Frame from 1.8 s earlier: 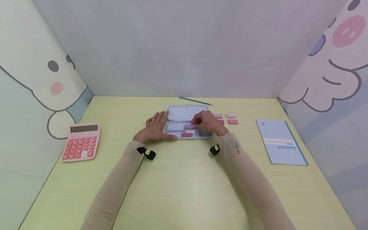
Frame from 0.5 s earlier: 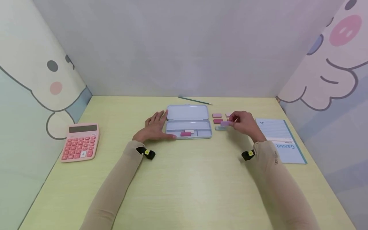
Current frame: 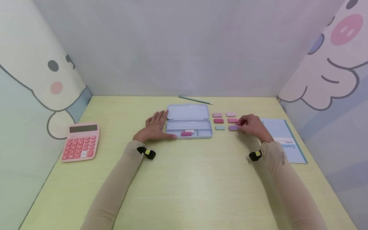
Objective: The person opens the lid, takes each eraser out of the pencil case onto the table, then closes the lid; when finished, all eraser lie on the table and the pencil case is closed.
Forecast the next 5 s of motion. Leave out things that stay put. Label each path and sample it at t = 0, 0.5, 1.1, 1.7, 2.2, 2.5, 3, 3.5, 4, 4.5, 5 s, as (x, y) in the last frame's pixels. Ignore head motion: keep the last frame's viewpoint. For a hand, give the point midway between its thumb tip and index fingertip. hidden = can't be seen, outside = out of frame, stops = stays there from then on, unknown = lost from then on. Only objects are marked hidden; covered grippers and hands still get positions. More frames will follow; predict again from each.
magenta eraser: (186, 134) (186, 134) (186, 134) (186, 134) (186, 134) (186, 134) (186, 134) (189, 134) (202, 129) (214, 131) (221, 134)
right hand: (240, 127) (239, 127) (237, 121) (216, 121) (198, 128) (191, 132) (189, 134) (192, 133) (207, 129) (219, 131) (226, 134)

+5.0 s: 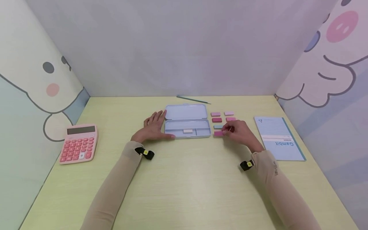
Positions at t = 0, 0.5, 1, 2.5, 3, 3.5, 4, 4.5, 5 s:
white eraser: (187, 131) (187, 131) (187, 131) (187, 131) (187, 133) (188, 131) (202, 126) (220, 130) (231, 133)
right hand: (224, 133) (225, 133) (224, 134) (190, 131) (190, 133) (193, 131) (208, 128) (225, 131) (236, 133)

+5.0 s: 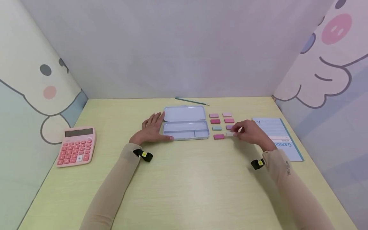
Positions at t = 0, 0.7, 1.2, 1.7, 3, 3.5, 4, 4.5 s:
right hand: (234, 134) (237, 136) (237, 136) (232, 130) (199, 101) (205, 104) (203, 113) (201, 124)

